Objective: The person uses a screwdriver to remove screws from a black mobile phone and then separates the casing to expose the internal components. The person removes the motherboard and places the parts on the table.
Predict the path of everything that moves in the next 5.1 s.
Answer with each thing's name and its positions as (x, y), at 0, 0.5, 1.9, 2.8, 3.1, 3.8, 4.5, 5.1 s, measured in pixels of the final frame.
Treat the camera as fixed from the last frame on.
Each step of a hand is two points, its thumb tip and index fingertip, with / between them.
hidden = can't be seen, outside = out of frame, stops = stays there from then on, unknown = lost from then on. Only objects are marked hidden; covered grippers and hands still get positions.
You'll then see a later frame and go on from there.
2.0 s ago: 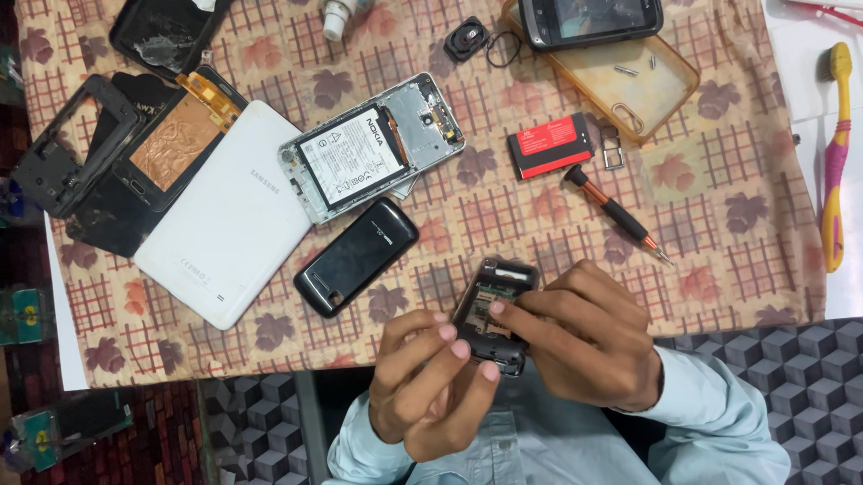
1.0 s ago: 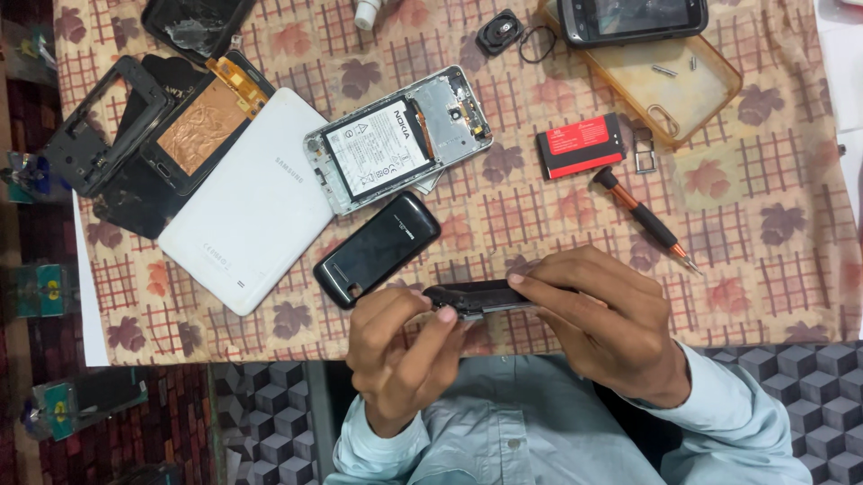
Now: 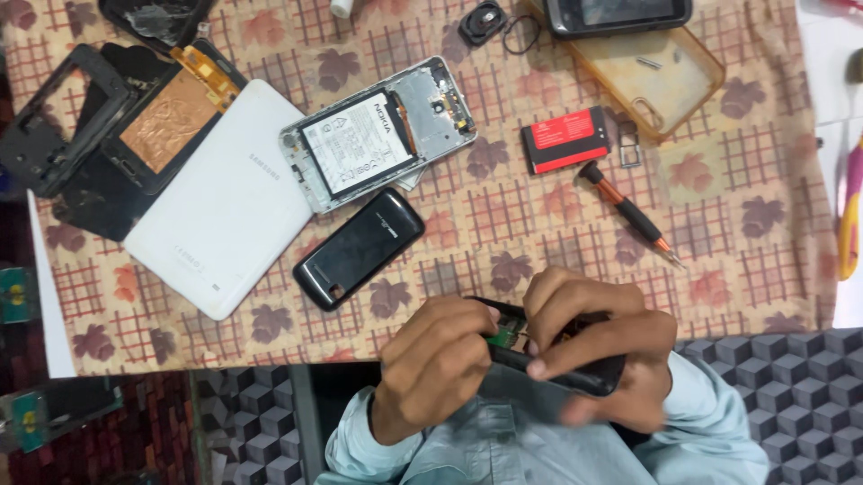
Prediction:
black phone with exposed back: (542, 348) (583, 340) (485, 296) (487, 277) (485, 278) (487, 281) (486, 286) (488, 290)
orange and black screwdriver: (630, 213) (630, 213) (639, 218) (630, 303) (639, 323) (586, 357) (583, 347) (619, 353)
left hand: (493, 338)/(481, 336) (572, 331)/(526, 294) (497, 304)/(498, 292) (519, 323)/(506, 258) (509, 317)/(500, 254) (509, 320)/(502, 256) (508, 324)/(503, 261) (511, 327)/(504, 265)
right hand: (564, 425)/(528, 365) (780, 422)/(585, 342) (611, 246)/(627, 199) (630, 316)/(663, 290) (637, 326)/(667, 309) (619, 409)/(577, 335) (606, 394)/(548, 343) (650, 366)/(592, 349)

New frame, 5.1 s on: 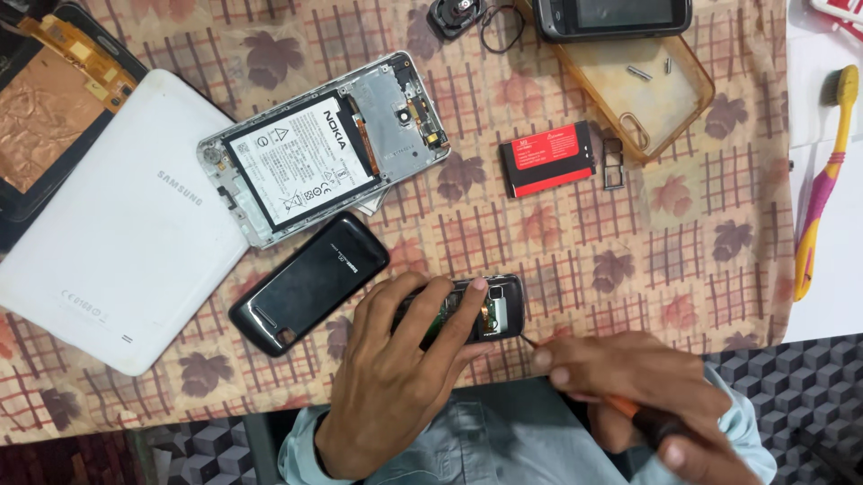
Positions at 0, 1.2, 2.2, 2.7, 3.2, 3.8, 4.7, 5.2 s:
orange and black screwdriver: (610, 397) (577, 391) (571, 390) (578, 386) (592, 378) (611, 377) (607, 265) (602, 271)
right hand: (642, 412)/(569, 373) (608, 434)/(552, 369) (533, 401)/(605, 403) (535, 404)/(603, 406) (563, 379)/(627, 388) (593, 381)/(661, 377) (603, 273)/(648, 234) (599, 286)/(585, 252)

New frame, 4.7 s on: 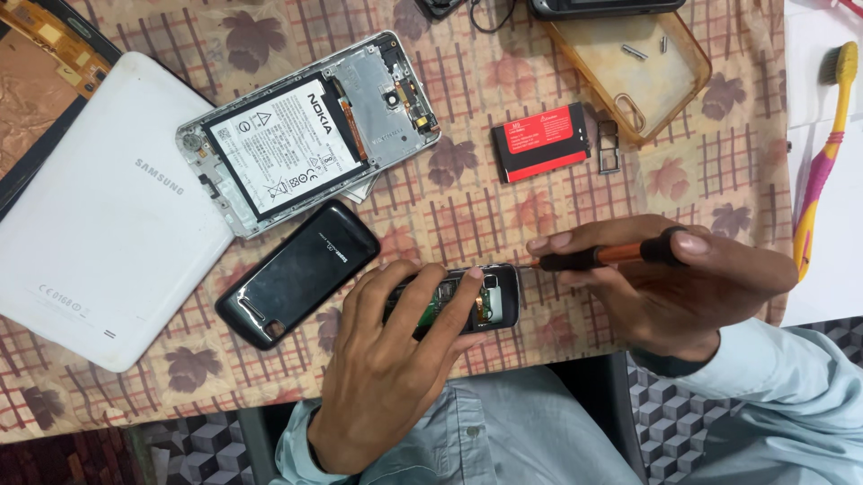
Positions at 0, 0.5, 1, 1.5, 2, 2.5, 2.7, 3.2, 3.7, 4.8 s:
orange and black screwdriver: (607, 256) (600, 259) (573, 308) (572, 289) (576, 297) (578, 289) (571, 287) (576, 278) (579, 285) (577, 291)
right hand: (602, 263)/(651, 224) (596, 274)/(582, 240) (608, 330)/(539, 280) (567, 304)/(541, 273) (551, 300)/(525, 272) (568, 305)/(544, 284) (550, 301)/(543, 275) (534, 295)/(529, 257) (549, 291)/(534, 273) (562, 304)/(596, 288)

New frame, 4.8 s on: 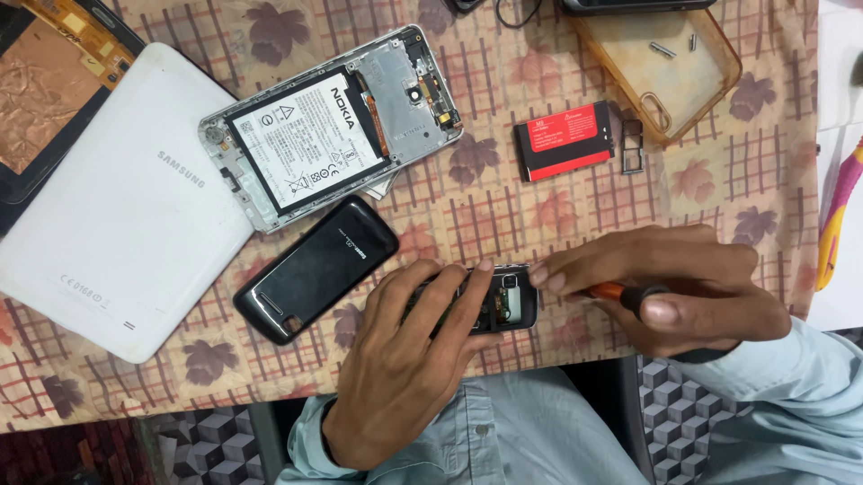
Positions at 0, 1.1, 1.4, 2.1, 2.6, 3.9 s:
orange and black screwdriver: (603, 290) (644, 291) (637, 343) (625, 377) (625, 368) (594, 395)
right hand: (584, 302)/(626, 287) (728, 274)/(615, 283) (695, 339)/(601, 323) (704, 409)/(602, 361) (581, 364)/(591, 329) (549, 389)/(574, 346)

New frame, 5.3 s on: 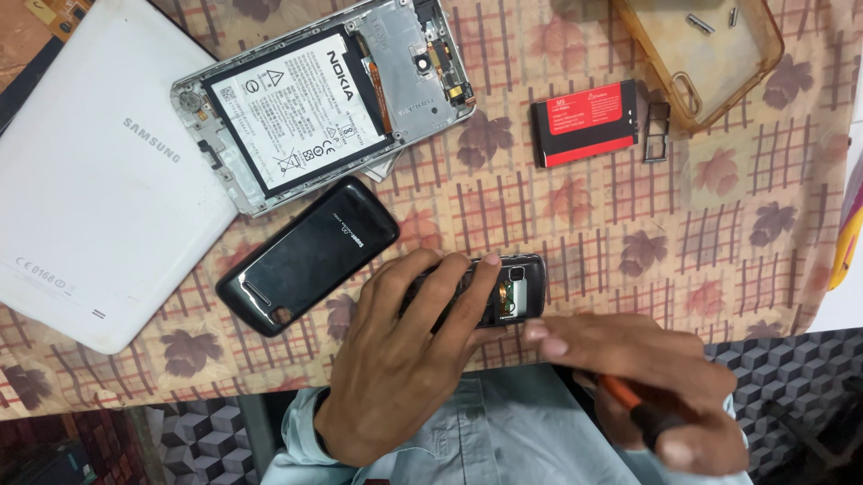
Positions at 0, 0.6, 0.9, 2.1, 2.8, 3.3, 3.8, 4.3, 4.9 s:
orange and black screwdriver: (610, 384) (614, 390) (611, 407) (594, 413) (624, 391) (609, 402) (631, 386) (608, 411) (611, 402)
left hand: (482, 340)/(489, 266) (496, 337)/(487, 266) (482, 335)/(489, 266) (489, 336)/(489, 263) (493, 332)/(487, 262) (490, 332)/(491, 260) (500, 338)/(492, 264) (480, 331)/(487, 262) (487, 335)/(489, 264)
right hand: (677, 437)/(574, 362) (578, 386)/(607, 346) (603, 427)/(608, 358) (534, 381)/(603, 368) (565, 362)/(617, 350) (531, 357)/(549, 330) (558, 379)/(645, 346) (564, 368)/(583, 338) (599, 389)/(555, 334)

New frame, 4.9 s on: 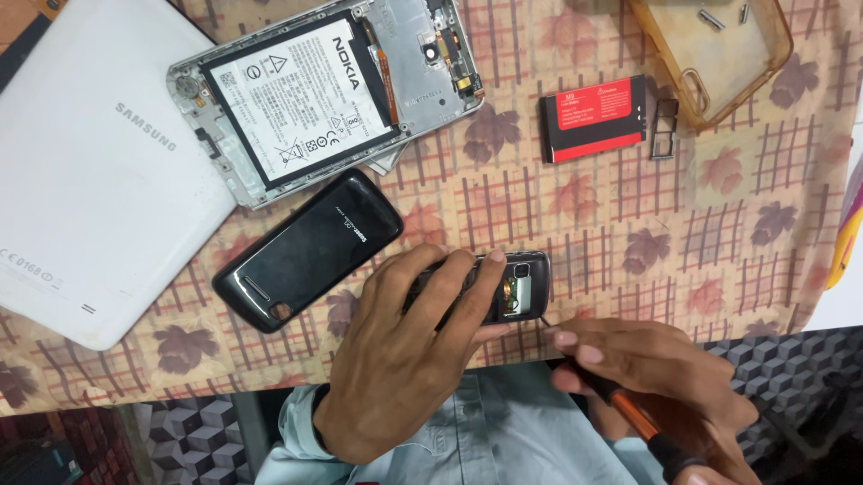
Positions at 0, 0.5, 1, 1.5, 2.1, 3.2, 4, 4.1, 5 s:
orange and black screwdriver: (618, 399) (631, 378) (628, 384) (639, 383) (647, 384) (614, 400) (617, 398) (611, 399) (629, 391)
right hand: (607, 386)/(560, 331) (585, 380)/(622, 341) (564, 370)/(578, 336) (651, 400)/(622, 371) (718, 422)/(607, 367) (562, 374)/(601, 328) (563, 374)/(585, 337) (578, 397)/(589, 352) (553, 374)/(611, 353)

